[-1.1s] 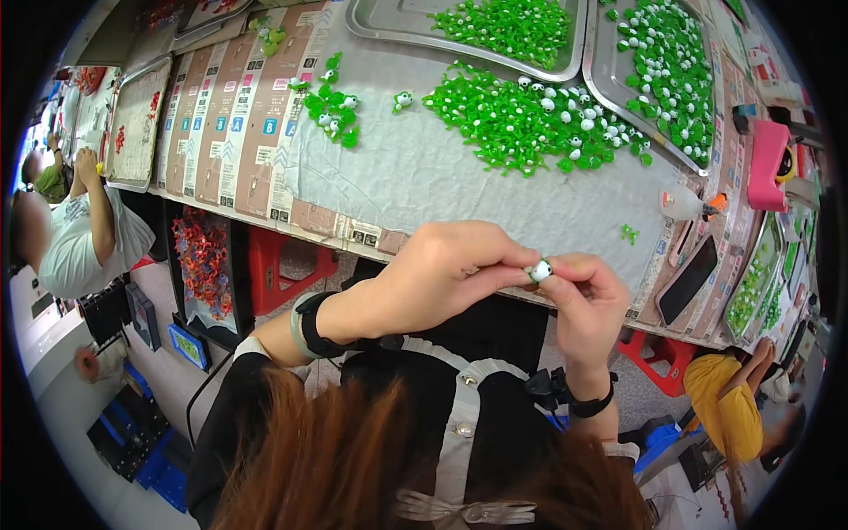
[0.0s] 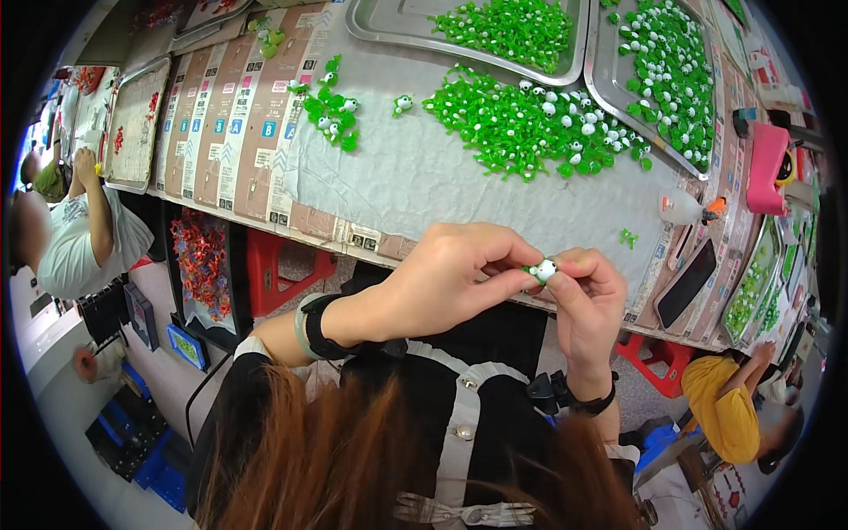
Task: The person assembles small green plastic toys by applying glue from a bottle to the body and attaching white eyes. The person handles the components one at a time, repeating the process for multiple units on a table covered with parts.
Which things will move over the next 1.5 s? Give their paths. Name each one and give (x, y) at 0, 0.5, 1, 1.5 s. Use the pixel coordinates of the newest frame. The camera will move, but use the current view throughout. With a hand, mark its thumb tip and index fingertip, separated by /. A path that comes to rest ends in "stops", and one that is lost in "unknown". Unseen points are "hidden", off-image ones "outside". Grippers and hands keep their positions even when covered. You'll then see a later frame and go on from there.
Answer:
right hand: (554, 276)/(557, 270) (554, 280)/(561, 266) (559, 272)/(564, 256) (574, 252)/(562, 247)

